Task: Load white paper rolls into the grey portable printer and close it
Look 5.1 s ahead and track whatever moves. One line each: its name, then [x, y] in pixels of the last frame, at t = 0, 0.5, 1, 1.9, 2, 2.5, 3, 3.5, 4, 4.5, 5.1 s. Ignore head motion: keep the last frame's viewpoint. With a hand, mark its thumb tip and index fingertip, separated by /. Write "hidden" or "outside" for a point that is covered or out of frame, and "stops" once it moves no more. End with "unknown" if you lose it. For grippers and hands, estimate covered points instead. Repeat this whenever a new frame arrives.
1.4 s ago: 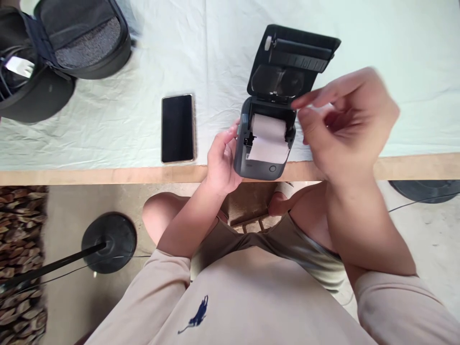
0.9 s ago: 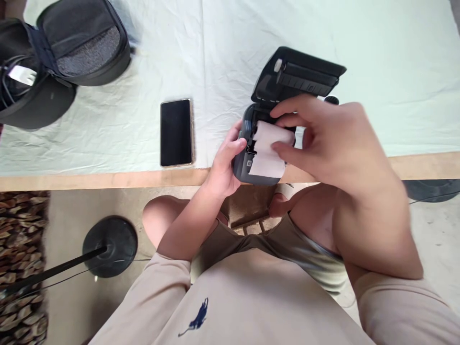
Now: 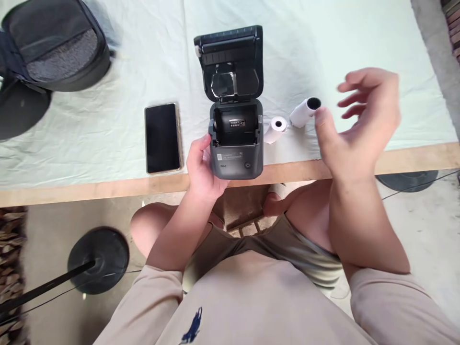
grey portable printer: [236, 137] [239, 139] [246, 140] [243, 140] [244, 141] [250, 144] [248, 147] [250, 144] [247, 145] [249, 143] [246, 140]
white paper roll with wide core: [305, 112] [329, 93] [285, 107] [237, 140] [235, 145] [247, 168] [241, 183] [244, 176] [242, 173] [239, 151] [317, 113]
left hand: [201, 130]/[225, 124] [211, 132]/[221, 136] [221, 132]/[231, 128] [242, 142]/[234, 127] [244, 147]/[235, 129] [246, 158]/[235, 130] [242, 144]/[242, 134] [223, 125]/[245, 134] [219, 125]/[237, 136] [229, 127]/[250, 130] [214, 117]/[244, 127]
right hand: [304, 119]/[321, 88] [320, 106]/[334, 72] [275, 135]/[290, 60] [246, 159]/[243, 164] [251, 159]/[248, 164] [295, 127]/[288, 85] [255, 161]/[256, 133] [278, 148]/[268, 123] [261, 171]/[264, 124] [268, 130]/[273, 133] [345, 109]/[343, 57]

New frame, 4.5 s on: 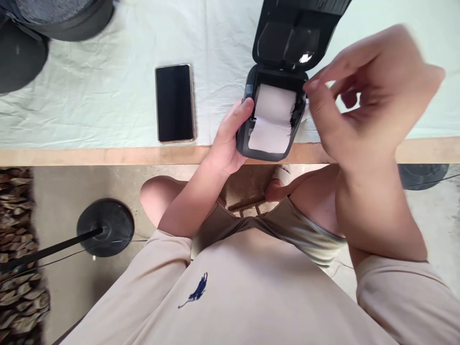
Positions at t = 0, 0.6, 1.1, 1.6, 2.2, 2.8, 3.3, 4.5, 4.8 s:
grey portable printer: [273, 111] [269, 109] [266, 107] [265, 107] [269, 106] [260, 104] [268, 107] [269, 111] [272, 107]
white paper roll with narrow core: [313, 97] [313, 97] [313, 97] [307, 99] hidden [268, 103] [272, 105] [269, 132] [273, 117]
white paper roll with wide core: [275, 107] [394, 51] [355, 77] [358, 70] stops
left hand: [255, 88]/[277, 96] [239, 75]/[267, 93] [236, 85]/[269, 93] [231, 83]/[260, 93] [248, 90]/[263, 89] [243, 84]/[255, 96] [271, 120]/[260, 100] [239, 94]/[252, 96] [240, 87]/[258, 99]
right hand: [305, 89]/[309, 95] [409, 62]/outside [334, 93]/[347, 74] [287, 109]/[289, 88] [380, 87]/[411, 15] [268, 99]/[260, 117] [252, 125]/[248, 103] [277, 121]/[273, 72] [294, 90]/[308, 48]

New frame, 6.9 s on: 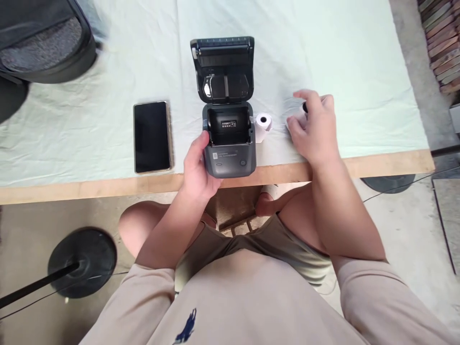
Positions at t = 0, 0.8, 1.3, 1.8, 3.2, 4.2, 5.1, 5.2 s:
grey portable printer: [229, 137] [234, 143] [233, 143] [237, 145] [237, 144] [234, 141] [232, 139] [234, 145]
white paper roll with wide core: [302, 115] [246, 131] [229, 141] [237, 152] [236, 154] [348, 93] hidden hidden
left hand: [198, 126]/[217, 127] [221, 133]/[227, 129] [222, 134]/[228, 133] [239, 158]/[231, 136] [199, 128]/[222, 139] [207, 131]/[219, 134] [213, 131]/[226, 132] [215, 132]/[226, 135]
right hand: [286, 121]/[292, 93] [260, 144]/[233, 115] [237, 157]/[227, 162] [269, 114]/[267, 62] [247, 143]/[259, 121] [285, 108]/[281, 92] [245, 117]/[242, 113] [256, 88]/[254, 88]

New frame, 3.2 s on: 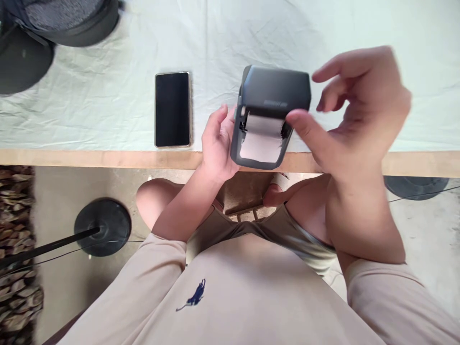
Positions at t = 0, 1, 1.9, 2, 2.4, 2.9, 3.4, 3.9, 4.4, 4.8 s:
grey portable printer: [266, 119] [260, 118] [261, 114] [262, 121] [252, 115] [254, 115] [258, 117] [260, 119] stops
white paper roll with narrow core: [300, 98] [300, 98] [300, 98] [300, 98] [295, 107] [364, 58] [284, 99] [276, 115] [264, 122] [264, 141]
white paper roll with wide core: [264, 130] [435, 50] hidden hidden hidden hidden [343, 85] stops
left hand: [223, 101]/[249, 114] [232, 105]/[245, 108] [239, 104]/[253, 106] [240, 105]/[252, 110] [224, 100]/[240, 98] [227, 102]/[244, 100] [247, 101]/[255, 103] [247, 101]/[257, 104] [262, 127]/[254, 110] [263, 128]/[254, 105]
right hand: [284, 115]/[301, 89] [331, 78]/[328, 58] [284, 84]/[282, 79] [304, 47]/[301, 47] [288, 109]/[302, 85] [320, 99]/outside [287, 113]/[279, 92] [281, 108]/[273, 108] [304, 98]/[313, 69] [293, 102]/[298, 58]

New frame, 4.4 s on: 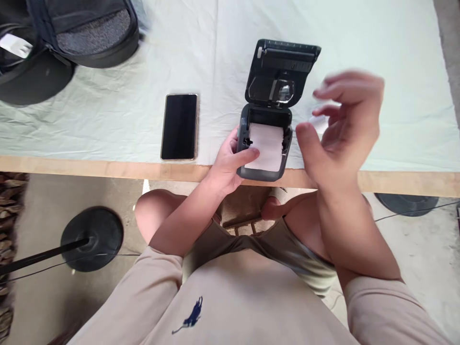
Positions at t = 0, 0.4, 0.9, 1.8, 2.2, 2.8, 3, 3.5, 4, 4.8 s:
white paper roll with narrow core: [266, 142] [266, 159] [263, 163] [270, 143] [272, 144] [346, 103] [312, 119] [299, 132] stops
white paper roll with wide core: [321, 121] [321, 121] [321, 121] [321, 121] [321, 121] [321, 121] [321, 121] [321, 121] [316, 123] [303, 131]
left hand: [264, 147]/[257, 130] [266, 148]/[257, 127] [235, 117]/[257, 126] [245, 124]/[258, 131] [255, 132]/[259, 133] [243, 129]/[257, 130] [240, 128]/[257, 129] [244, 127]/[257, 129] [238, 126]/[252, 134] [254, 131]/[261, 130]
right hand: [302, 126]/[309, 104] [292, 127]/[296, 92] [265, 143]/[269, 109] [324, 94]/[332, 113] [274, 144]/[267, 124] [320, 111]/[340, 95] [285, 135]/[302, 113] [320, 127]/[347, 95] unknown

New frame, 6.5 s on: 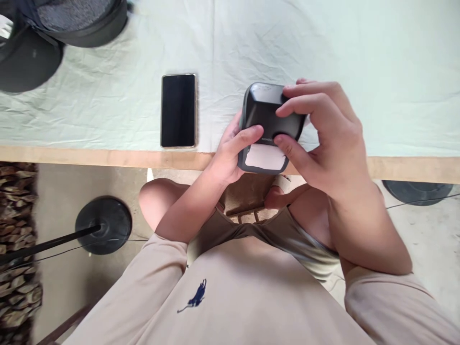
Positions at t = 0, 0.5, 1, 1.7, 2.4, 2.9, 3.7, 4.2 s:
white paper roll with narrow core: [309, 111] [309, 111] [309, 111] [309, 111] [309, 111] [309, 111] [354, 96] [280, 114]
white paper roll with wide core: [265, 157] [262, 156] [264, 153] [277, 121] [387, 112] [347, 108] hidden hidden
left hand: [264, 117]/[267, 110] [251, 113]/[262, 107] [240, 102]/[268, 109] [249, 98]/[271, 116] [245, 96]/[269, 103] [248, 97]/[271, 102] [245, 97]/[270, 104] [261, 105]/[266, 111]
right hand: [280, 139]/[271, 122] [284, 144]/[308, 74] [279, 145]/[295, 91] [280, 130]/[272, 108] [376, 118]/[380, 106] [361, 122]/[409, 81] [334, 115]/[358, 82] [292, 119]/[277, 107]

